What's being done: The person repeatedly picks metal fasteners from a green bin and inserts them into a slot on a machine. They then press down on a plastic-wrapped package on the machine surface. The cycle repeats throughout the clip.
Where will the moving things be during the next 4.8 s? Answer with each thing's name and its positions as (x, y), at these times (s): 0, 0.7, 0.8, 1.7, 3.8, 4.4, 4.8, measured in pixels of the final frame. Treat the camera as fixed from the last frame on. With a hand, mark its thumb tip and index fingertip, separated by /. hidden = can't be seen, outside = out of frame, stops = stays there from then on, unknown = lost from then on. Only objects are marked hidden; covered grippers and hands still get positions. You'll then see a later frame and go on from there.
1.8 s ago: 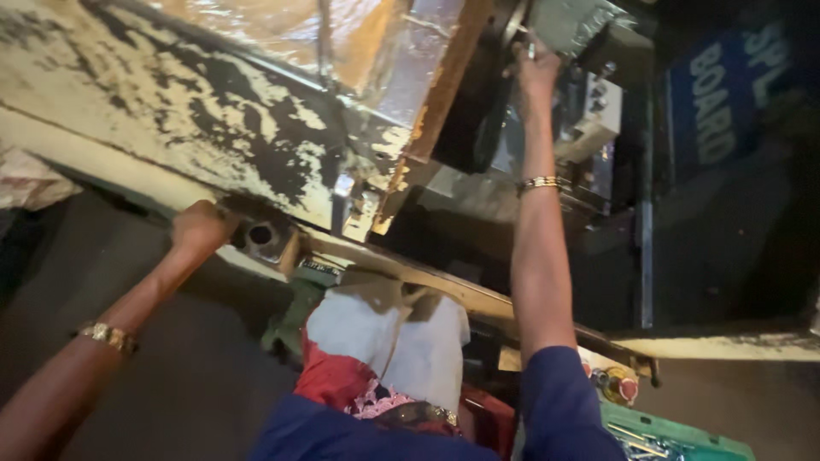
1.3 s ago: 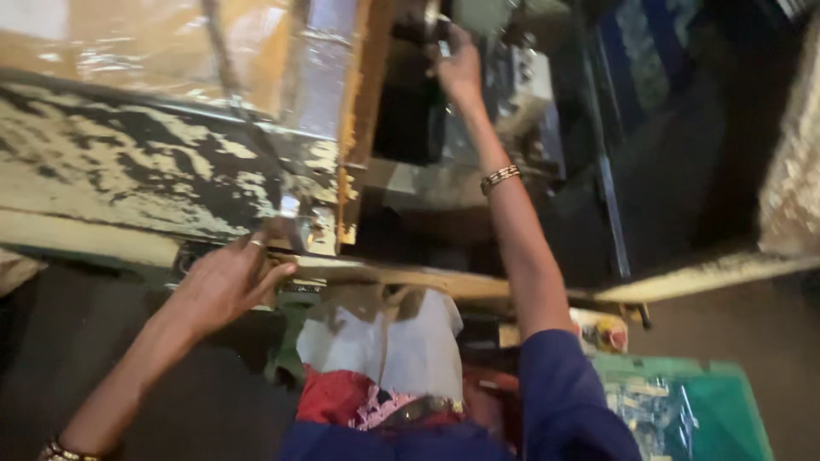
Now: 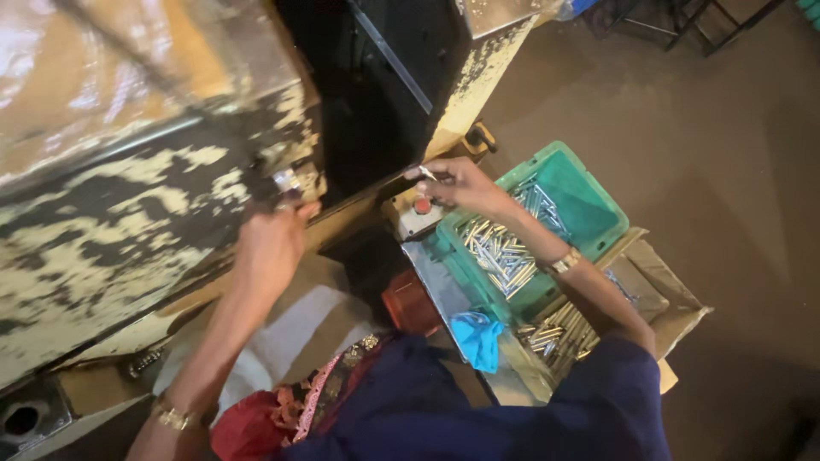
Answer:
sliding machine door with peeling paint and plastic-wrapped panel: (122, 173) (153, 163) (129, 166) outside stops
left hand: (303, 209)/(295, 228) (358, 180)/(348, 193) (351, 198)/(367, 190) outside outside outside outside
right hand: (420, 191)/(411, 180) (620, 286)/(635, 274) (602, 286)/(620, 271) outside outside outside outside

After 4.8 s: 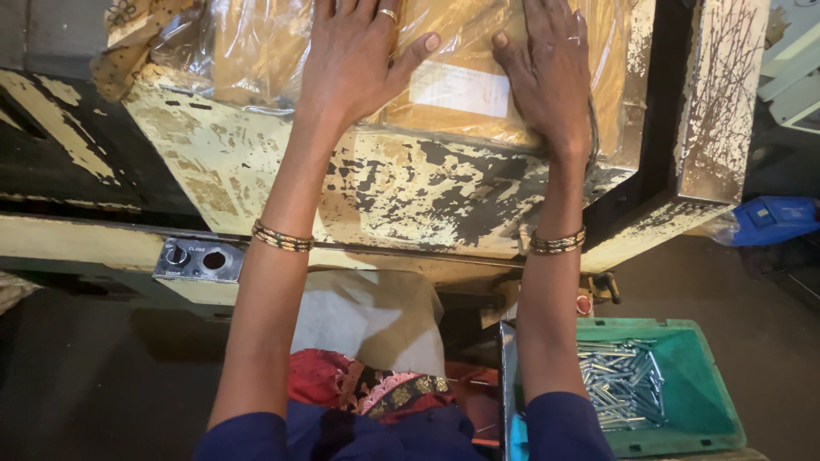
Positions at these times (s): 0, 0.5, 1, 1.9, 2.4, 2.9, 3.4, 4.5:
left hand: (434, 42)/(383, 37) (437, 44)/outside (437, 43)/(391, 6) (433, 44)/(390, 12) (436, 45)/(388, 27) (435, 42)/(392, 7) stops

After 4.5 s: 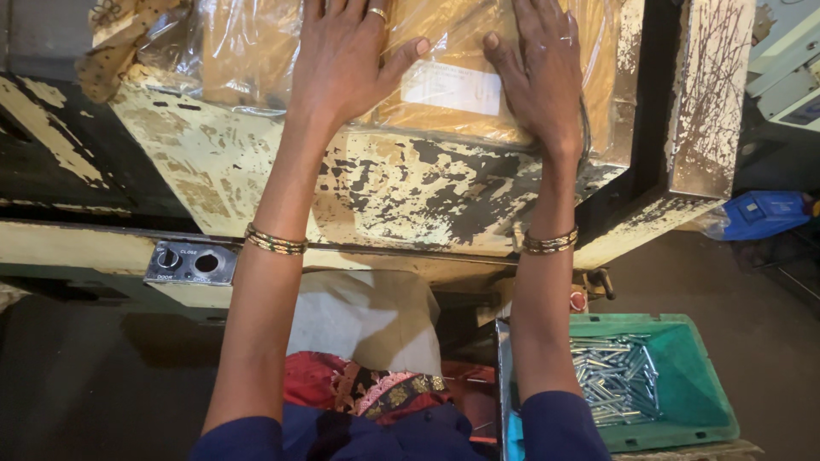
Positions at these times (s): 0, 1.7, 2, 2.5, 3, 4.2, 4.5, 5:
sliding machine door with peeling paint and plastic-wrapped panel: (389, 137) (389, 137) (389, 137) (429, 151) (438, 150) (112, 103) (74, 71) (98, 60)
metal fastener pin: hidden hidden hidden hidden hidden (414, 120) (426, 46) (424, 44)
left hand: (426, 42)/(383, 8) (437, 147)/(426, 143) (518, 234)/(504, 223) (582, 252)/(562, 255) (558, 233)/(535, 256) (265, 177)/(267, 187) (268, 184)/(270, 205) (261, 184)/(263, 209)
right hand: (486, 40)/outside (593, 198)/(597, 193) (603, 319)/(608, 321) (573, 395)/(582, 390) (580, 386)/(586, 387) (427, 119)/(412, 114) (419, 29)/(411, 29) (417, 25)/(406, 33)

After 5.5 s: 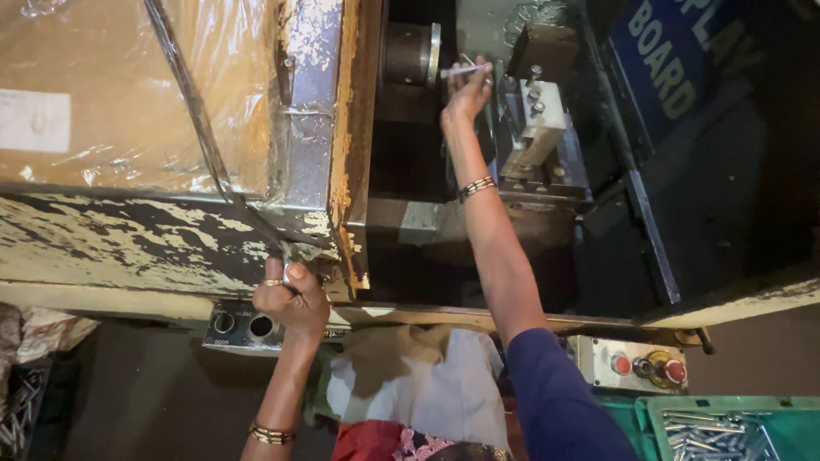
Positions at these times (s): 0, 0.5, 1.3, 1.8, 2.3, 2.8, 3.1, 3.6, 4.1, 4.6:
sliding machine door with peeling paint and plastic-wrapped panel: (128, 186) (128, 186) (128, 186) (128, 186) (128, 186) (128, 186) (128, 186) (128, 186) (385, 262) (537, 230)
metal fastener pin: (469, 60) (459, 67) (461, 77) (464, 74) (465, 77) (466, 83) (461, 81) (484, 166) (584, 247) (679, 323)
metal fastener pin: (461, 70) (445, 57) (441, 58) (444, 62) (447, 66) (451, 69) (448, 65) hidden hidden hidden
black rotary switch knob: (223, 323) (223, 323) (223, 323) (223, 323) (241, 342) (238, 335) (233, 328) hidden hidden hidden
left hand: (293, 262)/(299, 283) (288, 264)/(296, 279) (291, 266)/(295, 287) (329, 295)/(314, 290) (254, 330)/(241, 336) (248, 332)/(242, 348) (239, 321)/(227, 323) (306, 299)/(316, 296) (336, 298)/(318, 305) (518, 290)/(504, 295)
right hand: (491, 61)/(479, 54) (473, 46)/(451, 46) (452, 52)/(452, 54) (447, 72)/(456, 58) (446, 74)/(450, 62) (449, 83)/(455, 82) (448, 85)/(455, 62) (465, 180)/(464, 164) (668, 336)/(684, 329) (656, 339)/(662, 333)

